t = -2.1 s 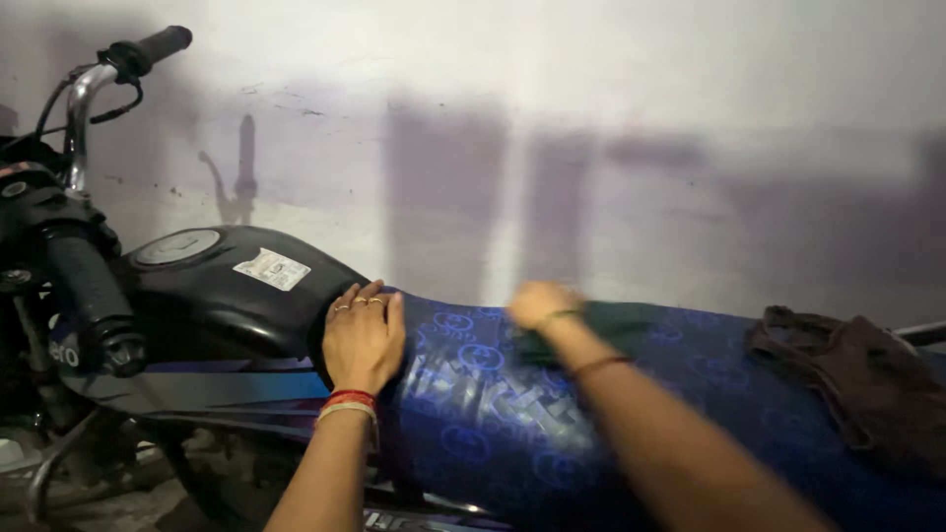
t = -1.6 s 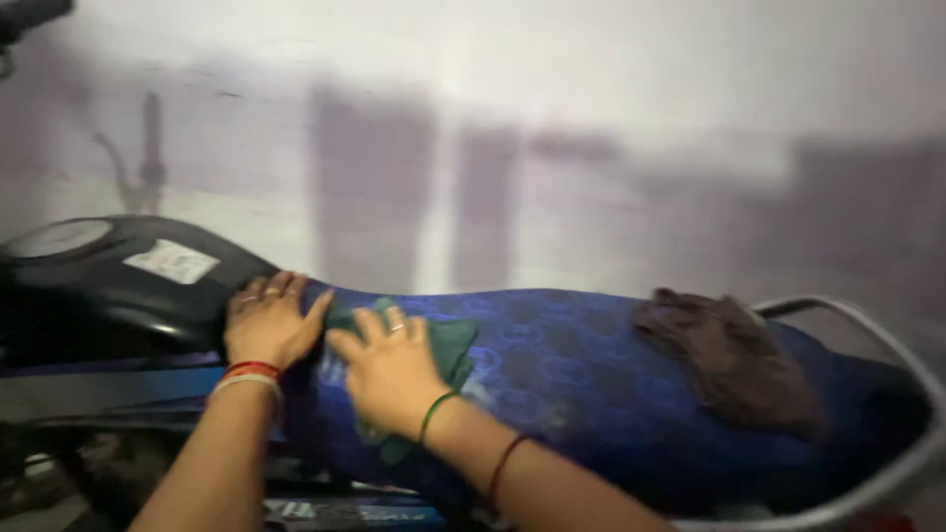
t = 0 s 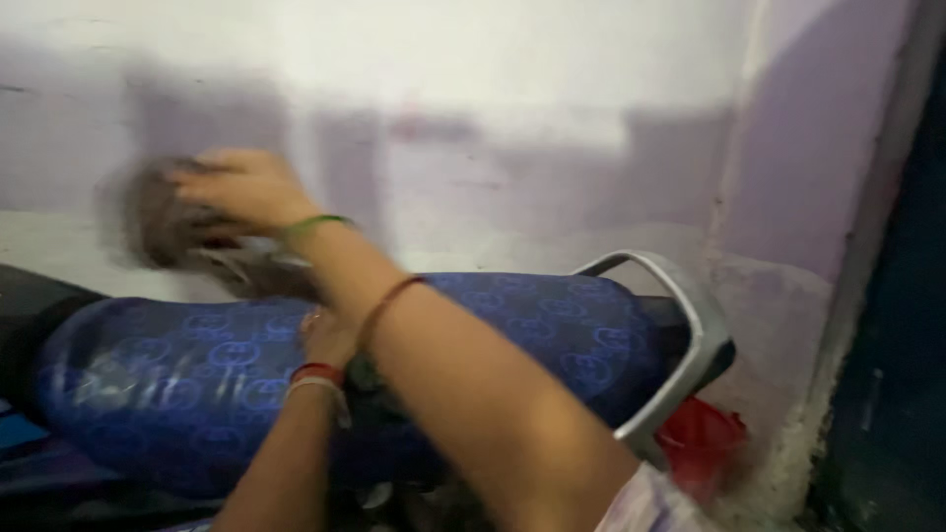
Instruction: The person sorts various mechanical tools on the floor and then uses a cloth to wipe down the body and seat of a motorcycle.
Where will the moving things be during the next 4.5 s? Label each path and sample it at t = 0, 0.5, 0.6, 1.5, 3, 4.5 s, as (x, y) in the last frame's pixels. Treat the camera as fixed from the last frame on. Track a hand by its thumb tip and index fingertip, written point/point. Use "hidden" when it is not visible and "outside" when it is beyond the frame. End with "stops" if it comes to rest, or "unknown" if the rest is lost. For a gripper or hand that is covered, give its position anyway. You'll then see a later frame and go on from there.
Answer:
dark green cloth: (370, 377) (389, 349) (386, 350) (373, 339) (436, 332) (593, 310)
left hand: (368, 315)/(354, 306) (370, 304)/(352, 292) (368, 304)/(352, 291) (322, 292)/(316, 274) (319, 330)/(312, 308) (439, 325)/(414, 303)
right hand: (188, 192)/(186, 176) outside outside (324, 337)/(338, 296) (411, 348)/(420, 317) (591, 308)/(588, 283)

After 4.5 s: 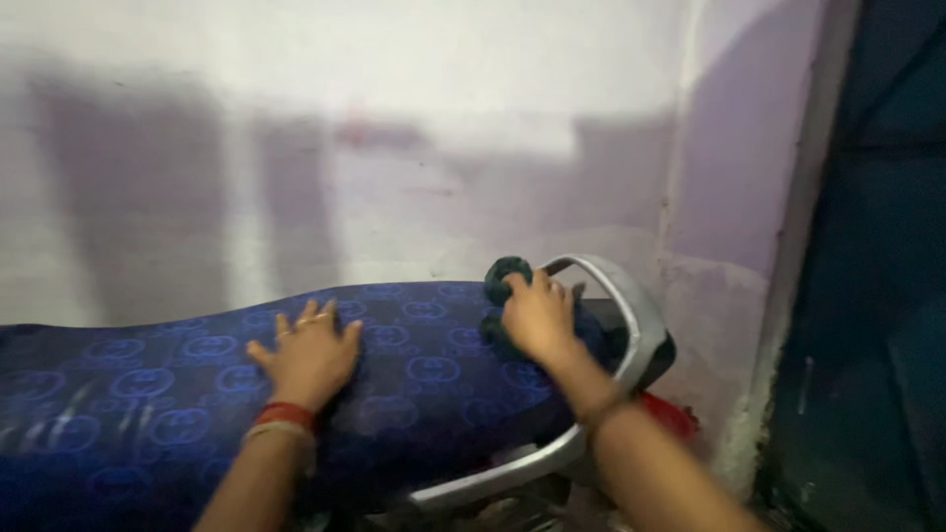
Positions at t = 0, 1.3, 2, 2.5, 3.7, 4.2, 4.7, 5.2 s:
dark green cloth: (510, 300) (589, 293) (564, 274) (593, 373) (511, 465) (422, 351) (344, 315) (230, 370)
left hand: (354, 324)/(329, 303) (520, 290)/(505, 277) (579, 312)/(569, 296) (555, 304)/(566, 295) (513, 320)/(516, 303) (278, 324)/(274, 302) (171, 340)/(154, 318) (114, 359)/(101, 340)
right hand: (507, 298)/(505, 273) (622, 268)/(639, 245) (564, 247)/(597, 225) (616, 356)/(659, 343) (438, 469)/(436, 425) (365, 311)/(383, 267) (304, 287)/(313, 256) (178, 358)/(145, 321)

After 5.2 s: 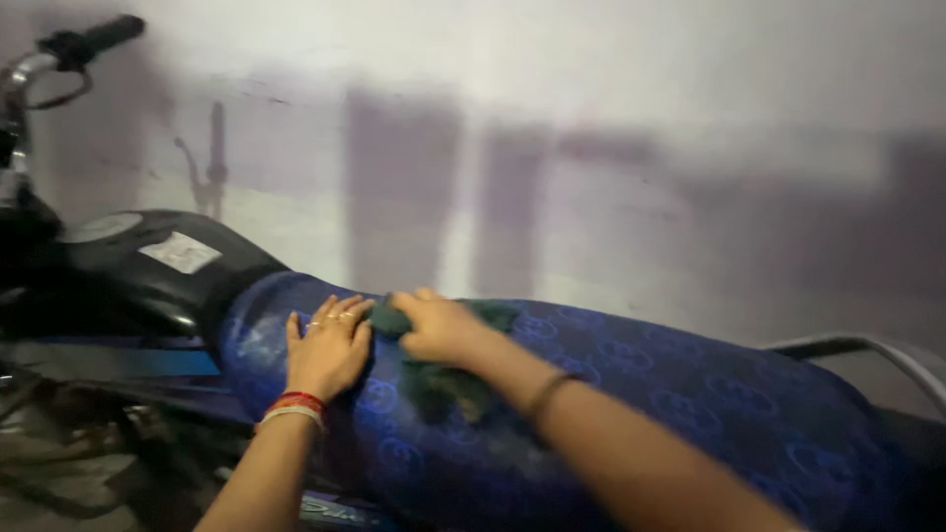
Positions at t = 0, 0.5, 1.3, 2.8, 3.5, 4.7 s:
dark green cloth: (443, 362) (390, 331) (256, 323) (189, 209) (131, 192) (190, 234)
left hand: (370, 327)/(366, 308) (361, 321)/(365, 303) (171, 242)/(169, 227) (143, 218)/(138, 219) (142, 205)/(139, 206) (152, 274)/(142, 248)
right hand: (410, 339)/(395, 302) (381, 295)/(401, 267) (252, 285)/(260, 252) (187, 233)/(188, 206) (123, 205)/(139, 186) (162, 269)/(163, 231)

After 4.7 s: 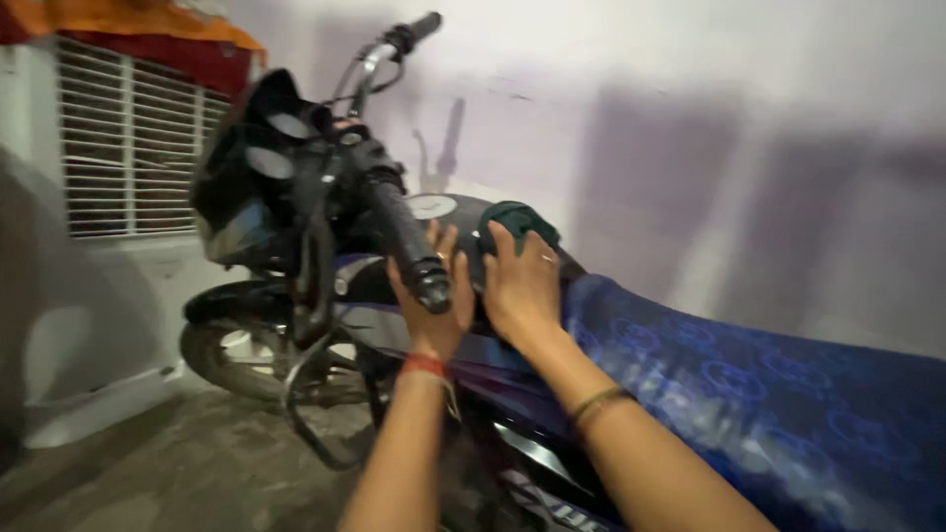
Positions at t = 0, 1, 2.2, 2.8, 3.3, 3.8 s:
dark green cloth: (517, 229) (404, 297) (294, 261) (460, 326) (462, 353) (401, 477)
left hand: (461, 264)/(449, 237) (381, 310)/(338, 278) (345, 307)/(301, 272) (428, 338)/(390, 298) (447, 371)/(415, 333) (387, 511)/(368, 454)
right hand: (486, 261)/(492, 223) (427, 349)/(387, 317) (303, 300)/(299, 275) (481, 391)/(449, 357) (477, 409)/(453, 378) (415, 520)/(409, 481)

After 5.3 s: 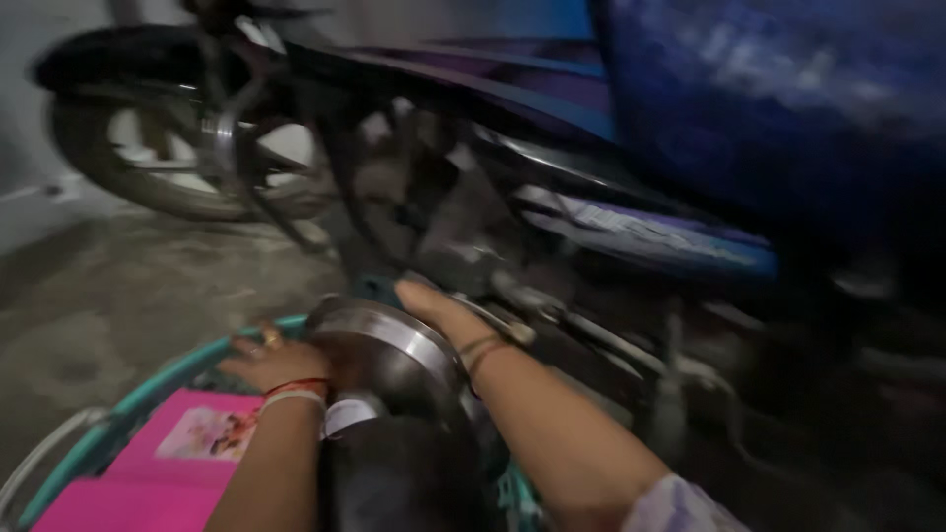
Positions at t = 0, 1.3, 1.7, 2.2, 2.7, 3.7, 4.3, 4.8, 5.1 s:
dark green cloth: (377, 290) (489, 476) (500, 508) (509, 496) (479, 507) (351, 296) (447, 148) (477, 126) (495, 112)
teal basket filled with dishes: (266, 443) (280, 453) (303, 471) (328, 471) (256, 471) (11, 429) hidden hidden hidden
left hand: (318, 350)/(287, 340) (442, 400)/(437, 386) (454, 439)/(463, 412) (459, 431)/(460, 406) (434, 413)/(426, 387) (245, 238)/(225, 214) (445, 170)/(431, 148) (450, 98)/(426, 97) (463, 88)/(437, 101)
right hand: (373, 304)/(381, 314) (426, 438)/(431, 416) (449, 463)/(477, 418) (451, 438)/(467, 403) (379, 446)/(401, 413) (265, 314)/(274, 270) (470, 157)/(459, 137) (475, 123)/(461, 72) (535, 149)/(517, 98)

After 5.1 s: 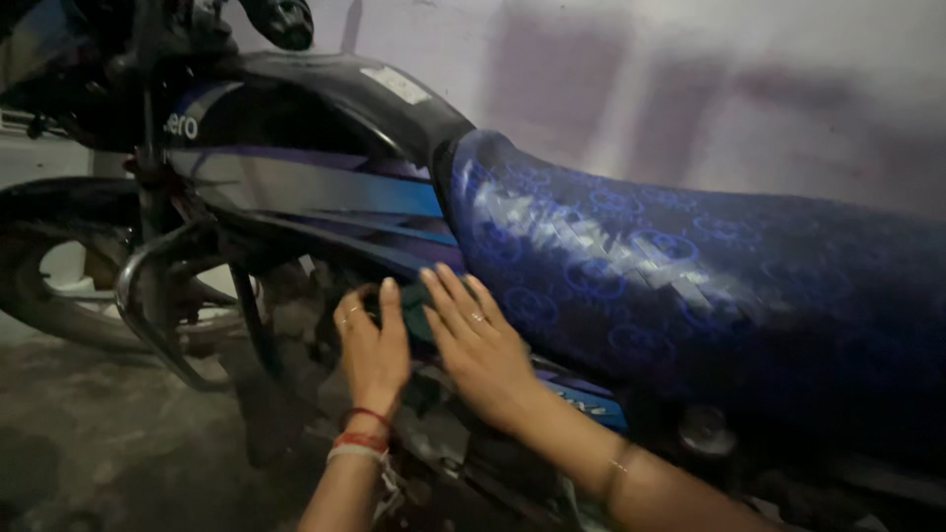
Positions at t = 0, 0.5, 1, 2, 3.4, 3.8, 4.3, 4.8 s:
dark green cloth: (414, 310) (455, 329) (455, 325) (454, 318) (426, 326) (438, 315) (379, 312) (371, 320)
left hand: (388, 285)/(368, 287) (371, 267)/(355, 274) (351, 263)/(336, 270) (408, 289)/(373, 282) (350, 289)/(353, 289) (314, 290)/(343, 286) (305, 296)/(338, 290) (304, 303)/(336, 295)
right hand: (448, 341)/(432, 300) (473, 378)/(439, 343) (362, 308)/(355, 288) (475, 395)/(447, 347) (456, 368)/(433, 322) (387, 326)/(371, 299) (403, 350)/(406, 343) (398, 358)/(392, 343)

